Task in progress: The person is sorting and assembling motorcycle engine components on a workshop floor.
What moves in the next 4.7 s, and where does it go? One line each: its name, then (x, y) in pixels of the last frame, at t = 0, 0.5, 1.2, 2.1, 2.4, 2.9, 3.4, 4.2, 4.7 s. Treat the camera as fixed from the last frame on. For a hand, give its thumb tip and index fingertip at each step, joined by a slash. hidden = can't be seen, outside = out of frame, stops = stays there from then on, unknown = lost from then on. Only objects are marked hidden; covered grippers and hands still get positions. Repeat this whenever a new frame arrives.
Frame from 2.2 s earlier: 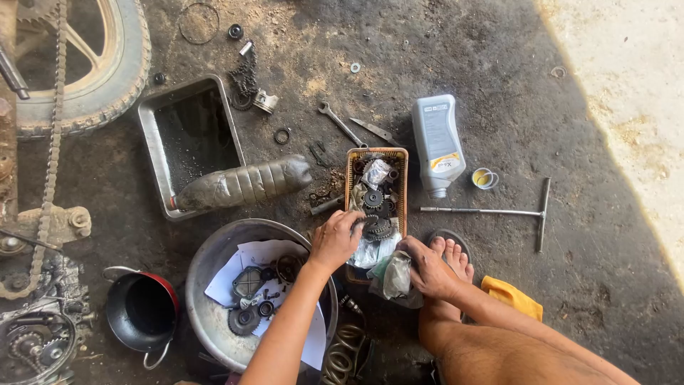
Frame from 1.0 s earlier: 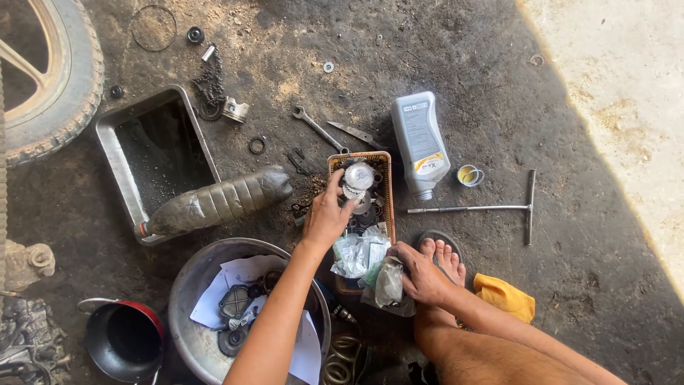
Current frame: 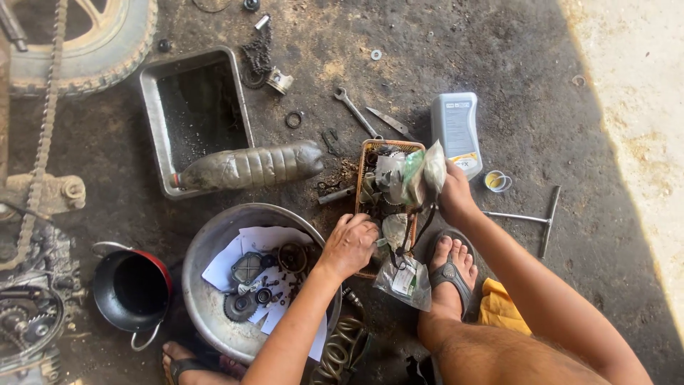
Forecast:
clear parts bag with green label: (404, 176) (395, 176) (389, 192) (370, 194) (360, 194) (358, 188) (354, 164) (342, 180) (348, 186)
beige parts packet with red print: (432, 173) (415, 170) (426, 192) (414, 197) (427, 193) (430, 174) (406, 145) (401, 161) (401, 161)
small bagged black part: hidden hidden hidden hidden (398, 227) (398, 227) (398, 227) (399, 218) (419, 213)
left hand: (371, 243)/(374, 237) (381, 235)/(376, 225) (385, 203)/(384, 193) (369, 208)/(358, 198) (359, 205)/(345, 193) (359, 199)/(344, 187) (357, 170)/(341, 158) (343, 188)/(325, 174) (347, 193)/(332, 180)
right hand: (433, 167)/(426, 159) (434, 177)/(424, 157) (431, 190)/(418, 188) (412, 200)/(413, 184) (429, 190)/(426, 184) (435, 180)/(440, 159) (387, 198)/(383, 168) (402, 230)/(401, 211) (432, 206)/(419, 201)

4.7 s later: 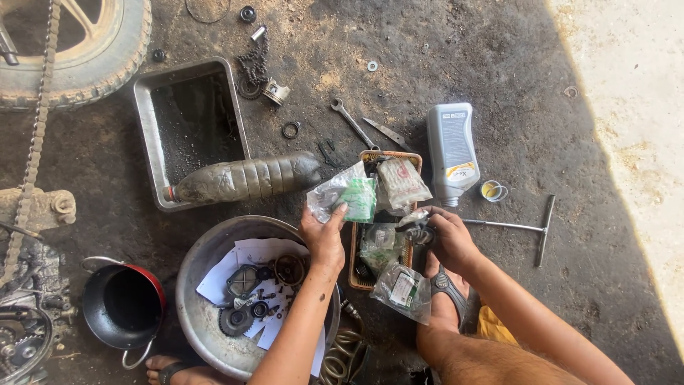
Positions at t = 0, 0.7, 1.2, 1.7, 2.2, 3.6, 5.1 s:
clear parts bag with green label: (344, 197) (343, 199) (349, 208) (375, 180) (369, 174) (370, 174) (374, 209)
clear parts bag with white label: (402, 290) (402, 290) (402, 290) (402, 290) (402, 290) (397, 257) (392, 247)
small bag with dark green contents: (379, 238) (373, 237) (408, 228) (378, 200) (378, 193) (383, 195) (375, 225)
small bagged black part: (416, 224) (385, 220) hidden hidden hidden hidden hidden
left hand: (344, 204)/(328, 192) (343, 206)/(327, 192) (346, 212)/(333, 194) (367, 194)/(362, 167) (377, 254)/(381, 244) (378, 254)/(381, 251) (384, 251)/(378, 228)
right hand: (428, 216)/(415, 212) (382, 260)/(380, 223) (424, 231)/(430, 204) (394, 202)/(394, 152) (387, 197)/(390, 166) (388, 197)/(392, 166) (388, 228)/(396, 213)

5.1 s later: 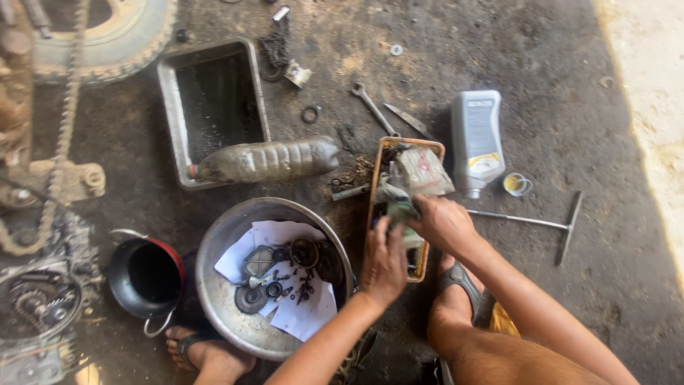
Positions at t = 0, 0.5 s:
small bag with dark green contents: (401, 212) (387, 223)
left hand: (402, 242)/(397, 218) (415, 293)/(401, 255)
right hand: (407, 219)/(416, 203) (400, 232)/(404, 204)

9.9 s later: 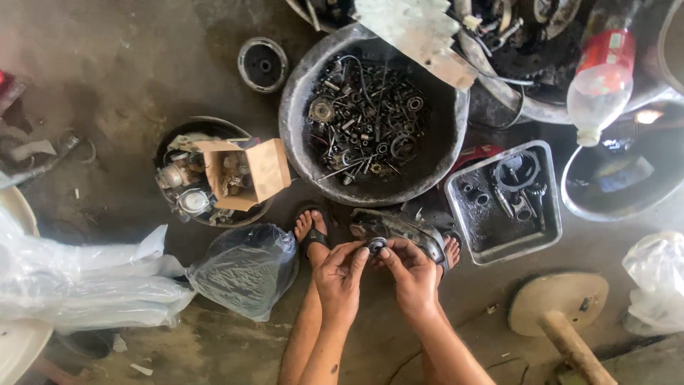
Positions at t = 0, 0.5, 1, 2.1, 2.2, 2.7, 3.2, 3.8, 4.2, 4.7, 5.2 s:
small black roller with metal hub: (376, 246) (383, 254) (393, 262) (397, 260) (397, 262) (409, 264) (400, 265) (326, 243) (323, 241) (320, 236) (324, 234)
left hand: (364, 251)/(365, 244) (370, 253)/(373, 249) (406, 277)/(391, 247) (389, 262)/(388, 257) (388, 262)/(389, 259) (408, 272)/(403, 257) (410, 279)/(396, 254) (316, 250)/(329, 242) (314, 247)/(325, 240) (312, 242)/(322, 235) (316, 241)/(330, 233)
right hand: (385, 252)/(384, 244) (392, 265)/(396, 252) (403, 262)/(392, 259) (406, 265)/(403, 259) (407, 269)/(408, 262) (421, 270)/(413, 262) (412, 264)/(399, 264) (367, 206)/(364, 203) (357, 174)/(359, 167) (352, 174)/(355, 168) (384, 176)/(408, 156)

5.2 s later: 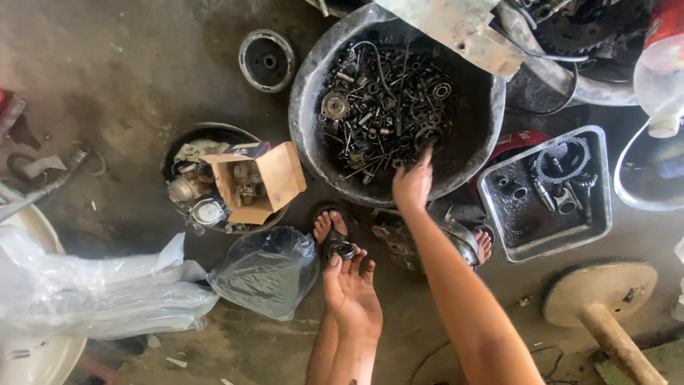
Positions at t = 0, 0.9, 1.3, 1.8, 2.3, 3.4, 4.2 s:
small black roller with metal hub: (342, 251) (361, 248) (360, 247) (360, 246) (363, 247) (361, 247) (357, 245)
left hand: (333, 260)/(348, 249) (350, 256)/(364, 247) (351, 255)/(364, 245) (351, 256)/(365, 245) (354, 255)/(366, 245) (351, 257)/(362, 246) (348, 254)/(360, 242)
right hand: (403, 171)/(430, 147) (405, 209)/(409, 195) (429, 149)/(436, 146) (434, 164)/(427, 155) (439, 135)/(440, 127) (419, 165)/(425, 160) (414, 156)/(425, 154)

